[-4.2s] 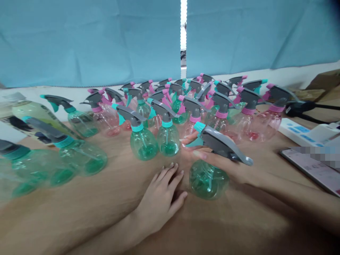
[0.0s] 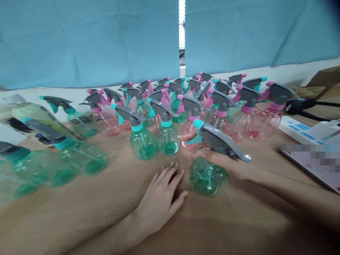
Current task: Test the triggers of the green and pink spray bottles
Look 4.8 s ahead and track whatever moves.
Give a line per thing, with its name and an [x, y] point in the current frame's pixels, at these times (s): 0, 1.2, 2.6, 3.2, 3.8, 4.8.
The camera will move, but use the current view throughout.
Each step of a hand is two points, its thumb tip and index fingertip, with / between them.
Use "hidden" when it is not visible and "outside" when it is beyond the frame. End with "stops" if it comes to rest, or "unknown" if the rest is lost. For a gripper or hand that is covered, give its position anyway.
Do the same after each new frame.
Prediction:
green spray bottle with teal trigger: hidden [209, 168] [211, 168] [209, 168] [204, 172] [106, 163]
green spray bottle with teal trigger: [142, 139] [142, 139] [142, 139] [142, 139] [142, 139] [133, 146]
left hand: [184, 192]/[184, 172] [184, 192]/[184, 172] [184, 191]/[184, 172] [183, 191]/[184, 172] [185, 195]/[182, 167] [110, 170]/[92, 155]

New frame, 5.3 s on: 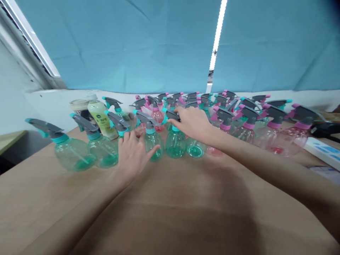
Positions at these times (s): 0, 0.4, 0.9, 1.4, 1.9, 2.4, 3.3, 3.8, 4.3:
green spray bottle with teal trigger: [175, 138] [176, 143] [196, 170] [234, 181] [235, 178] [241, 175] stops
left hand: [158, 144]/[146, 131] [159, 150]/[147, 135] [206, 191]/[189, 155] [248, 207]/[230, 160] [249, 208]/[230, 162] [227, 203]/[221, 170] [228, 203]/[221, 174] stops
right hand: [170, 119]/[176, 114] [173, 121]/[180, 124] [198, 150]/[209, 151] [237, 166]/[228, 150] [236, 156]/[232, 150] [239, 155]/[240, 152] [241, 154]/[232, 150] [241, 154]/[235, 154] [239, 155]/[244, 166]

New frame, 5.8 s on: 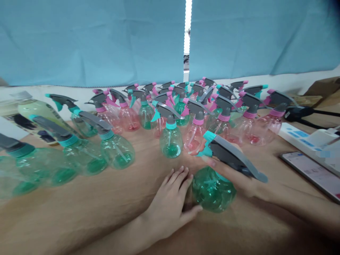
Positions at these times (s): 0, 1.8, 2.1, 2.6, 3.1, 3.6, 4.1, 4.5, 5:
green spray bottle with teal trigger: [215, 181] [217, 181] [217, 181] [216, 180] [218, 181] stops
right hand: [206, 160]/[207, 163] [202, 162]/[195, 152] [204, 163]/[197, 154] [205, 162]/[194, 154] unknown

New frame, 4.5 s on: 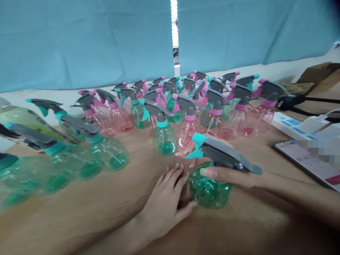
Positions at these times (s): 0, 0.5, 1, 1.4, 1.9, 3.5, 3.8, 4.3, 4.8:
right hand: [200, 177]/[185, 158] [198, 171]/[188, 157] [195, 167]/[186, 156] [195, 165]/[187, 155] [195, 161]/[202, 161] [197, 160]/[189, 156] [195, 164]/[193, 157] [195, 164]/[191, 155] [195, 161]/[196, 158]

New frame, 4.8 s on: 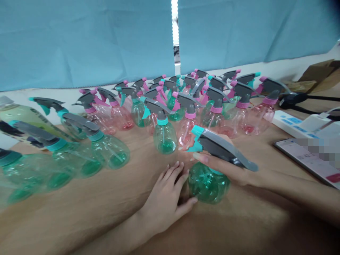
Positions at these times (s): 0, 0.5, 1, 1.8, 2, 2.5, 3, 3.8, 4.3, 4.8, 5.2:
green spray bottle with teal trigger: [210, 174] [212, 177] [211, 175] [202, 176] [181, 174] [147, 175] [132, 155] [131, 146] stops
left hand: [195, 201]/[190, 173] [195, 201]/[189, 175] [195, 200]/[190, 173] [198, 204]/[188, 165] [189, 193]/[177, 163] [151, 195]/[141, 170] [136, 192]/[128, 171] [135, 193]/[133, 174] [135, 193]/[133, 175] [135, 191]/[133, 173] [133, 190]/[132, 173]
right hand: [195, 158]/[196, 155] [197, 158]/[205, 163] [195, 159]/[201, 157] [188, 157]/[179, 148] [157, 161]/[158, 148] [126, 188]/[133, 155] [118, 155]/[129, 135] [116, 147]/[129, 127] [123, 149]/[133, 125] [159, 142]/[164, 140] [163, 134]/[172, 119]

